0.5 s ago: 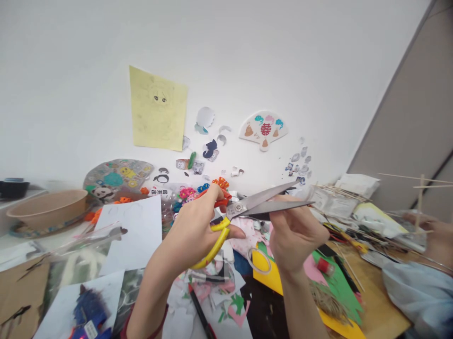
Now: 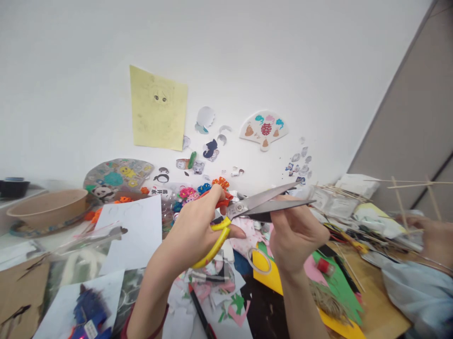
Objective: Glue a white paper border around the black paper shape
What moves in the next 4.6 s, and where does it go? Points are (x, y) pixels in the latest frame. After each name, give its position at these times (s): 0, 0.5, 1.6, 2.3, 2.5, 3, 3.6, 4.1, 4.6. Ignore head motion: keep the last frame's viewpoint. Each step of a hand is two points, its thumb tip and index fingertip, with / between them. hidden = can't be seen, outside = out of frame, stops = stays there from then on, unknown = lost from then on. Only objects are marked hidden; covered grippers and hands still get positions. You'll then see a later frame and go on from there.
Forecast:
scissors with red and yellow handles: (232, 213) (232, 212) (221, 196) (232, 200) (232, 206) (236, 210) stops
cartoon paper cutout with black back and white border: (263, 216) (261, 217) (251, 213) (269, 210) (277, 211) (276, 214) (277, 215) stops
left hand: (240, 222)/(224, 210) (236, 225)/(224, 211) (242, 204)/(221, 199) (251, 212)/(228, 204) (241, 220)/(223, 203) (246, 221)/(226, 206) (236, 227)/(226, 205) (238, 223)/(227, 206) (244, 221)/(226, 209)
right hand: (272, 202)/(268, 208) (272, 202)/(269, 205) (257, 200)/(257, 196) (262, 195)/(259, 199) (267, 196)/(264, 201) (266, 199)/(264, 203) stops

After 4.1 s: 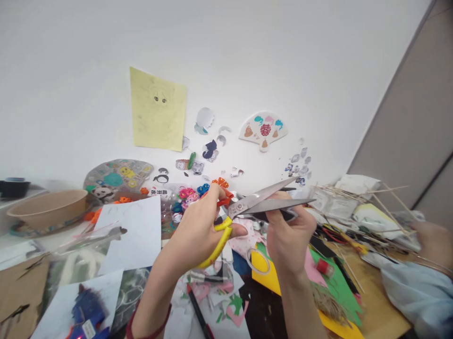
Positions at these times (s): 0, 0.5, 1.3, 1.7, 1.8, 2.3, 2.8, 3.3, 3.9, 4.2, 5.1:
scissors with red and yellow handles: (233, 211) (233, 211) (225, 208) (230, 212) (230, 212) (231, 214) (231, 214) (231, 214) (230, 217) (230, 219) (228, 200)
cartoon paper cutout with black back and white border: (276, 215) (277, 215) (278, 213) (283, 218) (283, 218) (284, 219) (282, 219) (284, 219) (289, 220) (292, 220) (267, 222)
left hand: (236, 223)/(224, 206) (241, 221)/(224, 209) (230, 223)/(218, 204) (238, 226)/(220, 206) (238, 226)/(220, 207) (240, 229)/(224, 208) (226, 228)/(225, 208) (236, 228)/(222, 211) (234, 231)/(220, 216) (234, 231)/(219, 218) (249, 212)/(224, 204)
right hand: (264, 200)/(261, 203) (264, 200)/(263, 203) (260, 201)/(260, 206) (261, 206)/(261, 208) (262, 207)/(263, 209) (260, 206)/(262, 209) (261, 205)/(262, 208) (261, 205)/(262, 210) (265, 207)/(265, 214) (265, 207)/(267, 214) (245, 223)/(248, 222)

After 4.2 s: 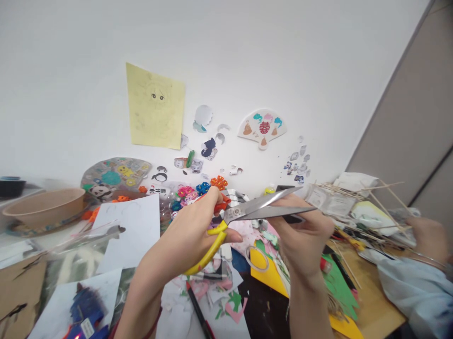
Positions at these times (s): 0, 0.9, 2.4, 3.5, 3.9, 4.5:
scissors with red and yellow handles: (229, 217) (225, 198) (232, 211) (228, 212) (225, 213) (219, 198)
cartoon paper cutout with black back and white border: (291, 218) (266, 219) (295, 206) (296, 208) (291, 207) (279, 198)
left hand: (233, 229)/(217, 216) (248, 210)/(223, 202) (234, 226)/(223, 204) (230, 226)/(219, 209) (227, 225)/(215, 209) (228, 202)/(214, 199)
right hand: (264, 205)/(266, 212) (243, 220)/(247, 219) (262, 201)/(267, 199) (262, 203)/(266, 202) (260, 201)/(264, 200) (257, 195)/(257, 193)

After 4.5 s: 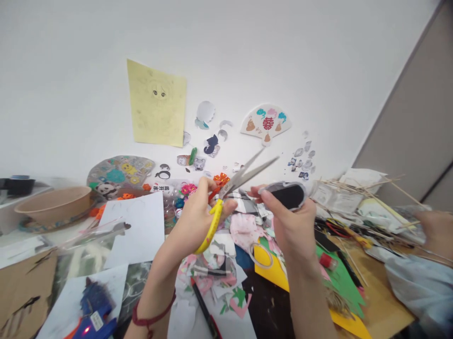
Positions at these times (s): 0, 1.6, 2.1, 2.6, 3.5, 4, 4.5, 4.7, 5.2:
scissors with red and yellow handles: (222, 195) (176, 295) (154, 304) outside outside stops
cartoon paper cutout with black back and white border: (285, 195) (213, 251) hidden hidden (219, 270) (205, 266) (213, 265) (212, 265) (207, 266)
left hand: (232, 199)/(217, 196) (203, 263)/(180, 273) (157, 314)/(143, 314) outside (222, 297)/(224, 310) (202, 289)/(205, 320) (210, 291)/(215, 271) (202, 291)/(199, 272) (194, 287)/(197, 287)
right hand: (261, 191)/(262, 190) (229, 257)/(227, 254) unknown

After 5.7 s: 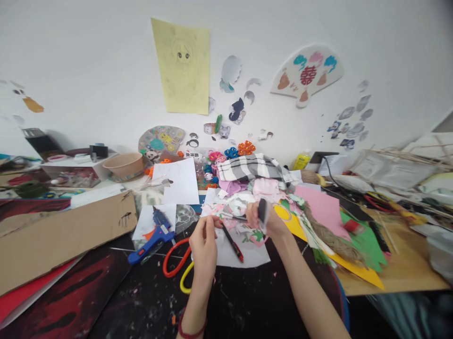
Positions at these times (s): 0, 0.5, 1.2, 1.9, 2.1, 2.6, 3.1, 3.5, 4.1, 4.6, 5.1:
cartoon paper cutout with black back and white border: (263, 213) (281, 219) (274, 211) (237, 202) (236, 202) (229, 206) (228, 208) (233, 209) (217, 206) stops
left hand: (212, 217)/(219, 220) (217, 218)/(225, 222) (223, 221)/(228, 232) (222, 222)/(230, 228) (222, 221)/(230, 228) (225, 223)/(223, 218) (227, 221)/(224, 218) (226, 227)/(232, 222) (217, 217)/(217, 224) (221, 219)/(221, 225) (222, 220)/(221, 225)
right hand: (258, 210)/(256, 219) (274, 214)/(266, 220) (266, 209)/(262, 217) (245, 200)/(245, 207) (245, 198)/(243, 204) (237, 203)/(236, 213) (238, 208)/(237, 220) (244, 214)/(241, 223) (230, 219)/(227, 221) (229, 222)/(229, 224) (230, 222)/(230, 224)

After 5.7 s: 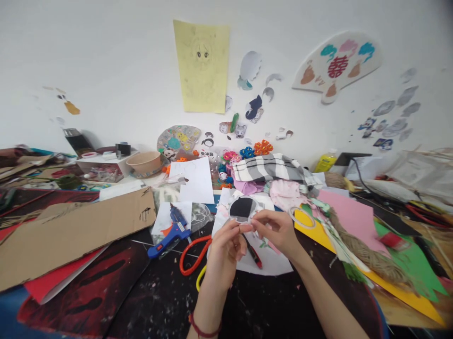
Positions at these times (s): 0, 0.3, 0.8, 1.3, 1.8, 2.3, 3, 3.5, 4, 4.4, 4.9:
cartoon paper cutout with black back and white border: (242, 209) (251, 210) (252, 200) (234, 193) (259, 181) (257, 171) (246, 165) (230, 160) (243, 170) (241, 182) (246, 188)
left hand: (240, 227)/(242, 230) (242, 228)/(248, 216) (247, 228)/(244, 208) (236, 204)/(240, 213) (256, 195)/(248, 197) (254, 178)/(255, 192) (242, 179)/(240, 171) (228, 167)/(228, 182) (240, 187)/(238, 186) (234, 186)/(230, 187) (232, 194)/(231, 196)
right hand: (252, 223)/(253, 226) (256, 217)/(253, 219) (260, 212)/(256, 219) (270, 199)/(262, 201) (259, 201)/(254, 197) (267, 196)/(260, 202) (246, 164)/(235, 167) (251, 174)/(245, 171) (244, 187)/(243, 173) (249, 183)/(237, 183) (256, 191)/(254, 195)

